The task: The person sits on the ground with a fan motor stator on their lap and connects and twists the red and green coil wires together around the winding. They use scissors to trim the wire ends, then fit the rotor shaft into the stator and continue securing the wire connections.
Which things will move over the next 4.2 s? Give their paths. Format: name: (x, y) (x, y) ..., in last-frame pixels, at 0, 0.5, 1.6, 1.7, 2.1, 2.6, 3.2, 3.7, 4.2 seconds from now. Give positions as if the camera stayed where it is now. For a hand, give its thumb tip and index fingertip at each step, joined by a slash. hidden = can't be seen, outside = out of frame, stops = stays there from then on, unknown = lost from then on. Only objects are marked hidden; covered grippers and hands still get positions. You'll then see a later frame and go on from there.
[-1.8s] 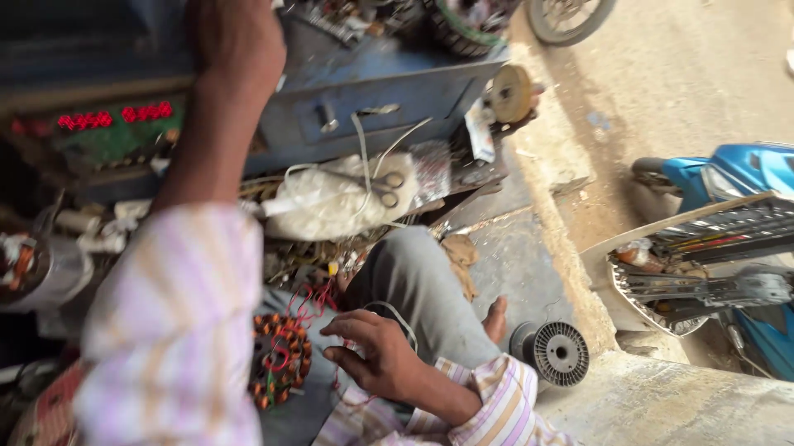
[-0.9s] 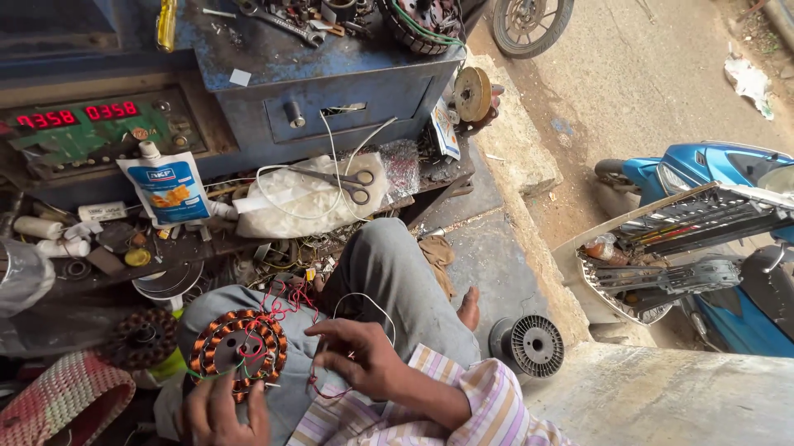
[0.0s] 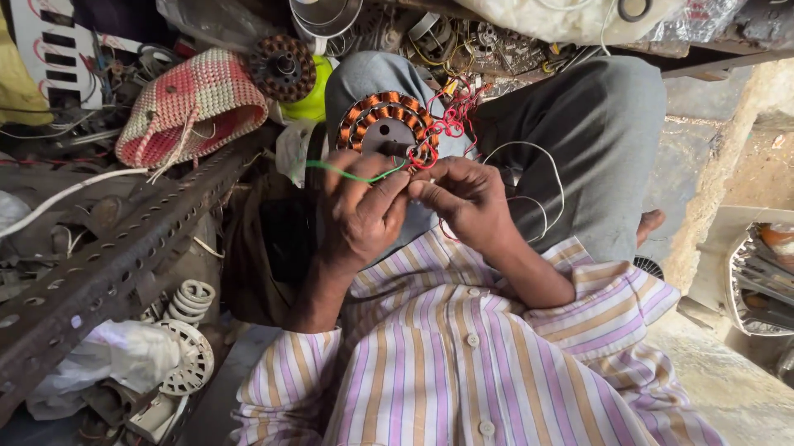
left hand: (404, 187)/(403, 172) (407, 174)/(406, 161) (401, 180)/(407, 169) (405, 178)/(403, 166) (406, 178)/(402, 166) (403, 173)/(398, 164) (391, 168)/(401, 156) (405, 152)/(414, 141) (396, 157)/(398, 148)
right hand: (416, 189)/(415, 184) (446, 164)/(450, 159) (421, 175)/(419, 161) (421, 174)/(415, 161) (435, 155)/(430, 145) (433, 159)/(428, 147) (431, 163)/(430, 153) (428, 163)/(429, 156) (434, 166)/(435, 161)

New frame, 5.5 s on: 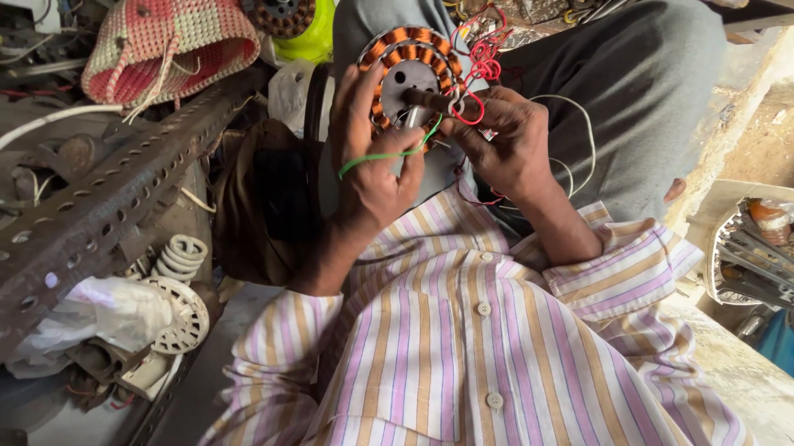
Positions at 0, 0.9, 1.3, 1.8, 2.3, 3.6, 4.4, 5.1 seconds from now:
copper-wound fan stator with lead wires: (411, 84) (410, 73) (409, 72) (410, 71) (405, 76) (400, 76) (394, 79) (394, 80)
left hand: (420, 136)/(416, 132) (431, 127)/(432, 123) (435, 123)/(439, 110) (431, 123)/(437, 114) (430, 123)/(436, 120) (425, 124)/(431, 117) (414, 127)/(411, 114) (411, 124)/(410, 111)
right hand: (445, 126)/(449, 110) (457, 130)/(458, 129) (463, 113)/(473, 116) (454, 136)/(473, 111) (451, 127)/(443, 128) (448, 125)/(447, 132) (467, 114)/(467, 154) (434, 118)/(442, 117)

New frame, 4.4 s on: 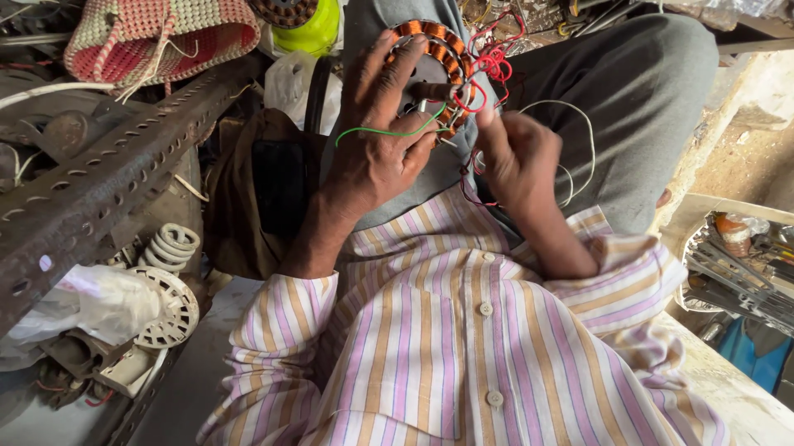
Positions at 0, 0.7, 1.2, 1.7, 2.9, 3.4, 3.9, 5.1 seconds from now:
copper-wound fan stator with lead wires: (419, 78) (417, 79) (420, 80) (419, 79) (444, 89) (450, 89) (453, 89) (455, 84)
left hand: (434, 127)/(433, 114) (431, 124)/(432, 111) (435, 127)/(435, 111) (427, 126)/(435, 116) (452, 141)/(450, 134) (443, 132)/(438, 129) (443, 131)/(437, 126) (439, 125)/(430, 114)
right hand: (483, 120)/(478, 159) (451, 121)/(460, 120) (448, 132)/(449, 114) (448, 127)/(451, 108) unknown

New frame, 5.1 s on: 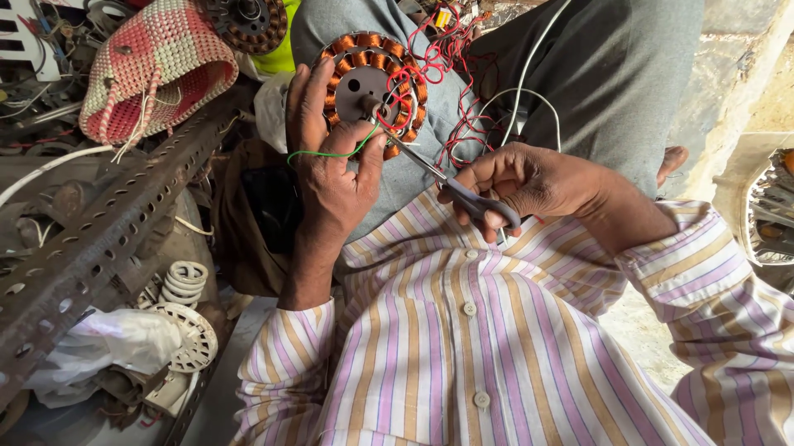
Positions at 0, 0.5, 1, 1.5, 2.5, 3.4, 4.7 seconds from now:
copper-wound fan stator with lead wires: (370, 94) (370, 92) (404, 86) (404, 86) (364, 89) stops
grey-handled scissors: (447, 183) (441, 182) outside outside hidden hidden hidden
long white insulation sleeve: (526, 68) (523, 60) outside outside hidden hidden hidden
left hand: (380, 132)/(366, 125) (379, 138)/(367, 133) (227, 94)/(224, 87) outside (403, 149)/(410, 132) (393, 128)/(394, 119) (400, 137)/(399, 133)
right hand: (485, 228)/(442, 200) (482, 228)/(445, 202) outside outside (424, 148)/(415, 126) (411, 130)/(416, 123) (420, 139)/(408, 118)

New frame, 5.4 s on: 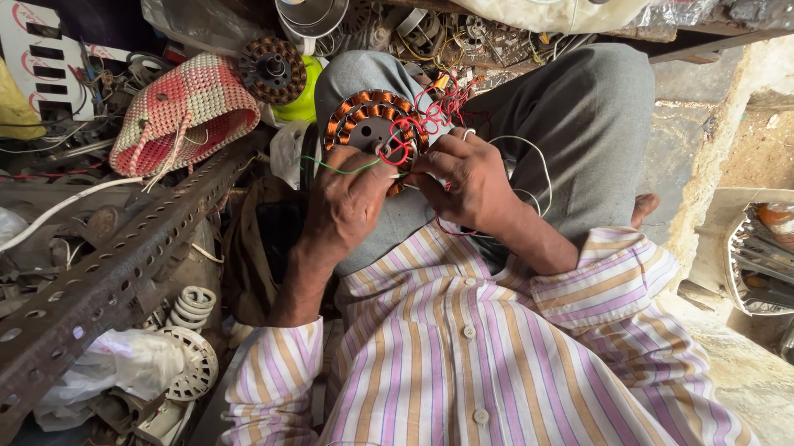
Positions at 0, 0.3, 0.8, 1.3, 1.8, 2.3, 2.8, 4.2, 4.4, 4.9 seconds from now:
left hand: (387, 178)/(395, 160) (380, 177)/(395, 161) (384, 176)/(395, 165) (386, 177)/(395, 166) (391, 176)/(401, 162) (393, 177)/(404, 159) (386, 170)/(397, 155) (366, 168)/(364, 158) (355, 172)/(351, 155) (370, 169)/(360, 162)
right hand: (417, 183)/(417, 171) (418, 186)/(409, 160) (412, 188)/(401, 166) (405, 186)/(402, 168) (404, 180)/(411, 168) (405, 183)/(406, 165) (407, 180)/(410, 169) (393, 183)/(385, 161) (438, 163)/(431, 148) (418, 183)/(410, 164)

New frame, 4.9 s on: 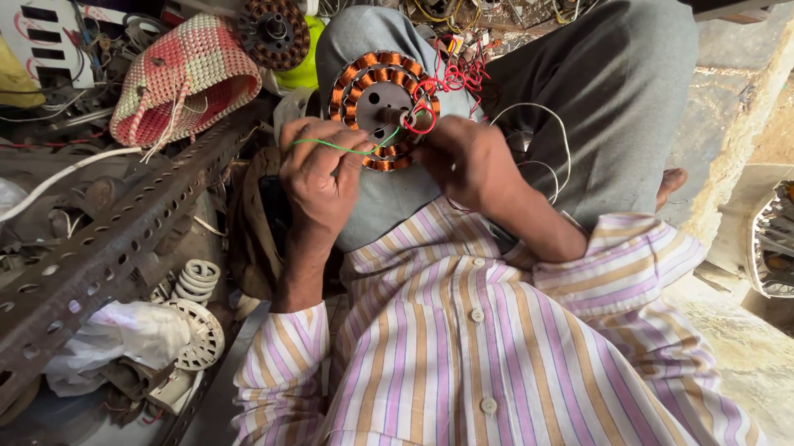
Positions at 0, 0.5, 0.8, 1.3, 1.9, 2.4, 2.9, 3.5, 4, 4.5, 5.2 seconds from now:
copper-wound fan stator with lead wires: (383, 109) (380, 105) (379, 109) (381, 110) (378, 95) (377, 109) (368, 104) (364, 105) (353, 106) (356, 101) (356, 97)
left hand: (371, 140)/(360, 132) (399, 157)/(390, 154) (397, 160)/(391, 154) (414, 174)/(391, 171) (395, 145)/(411, 123) (400, 156)/(405, 140) (401, 157)/(398, 139) (402, 148)/(394, 146) (387, 152)/(391, 138) (391, 147)/(392, 136) (393, 144)/(390, 134)
right hand: (424, 156)/(415, 134) (410, 154)/(400, 124) (414, 160)/(406, 128) (414, 160)/(408, 132) (412, 162)/(415, 151) (461, 146)/(451, 144) outside (529, 81)/(523, 65) (402, 154)/(408, 135) (409, 147)/(417, 127) (418, 144)/(425, 126)

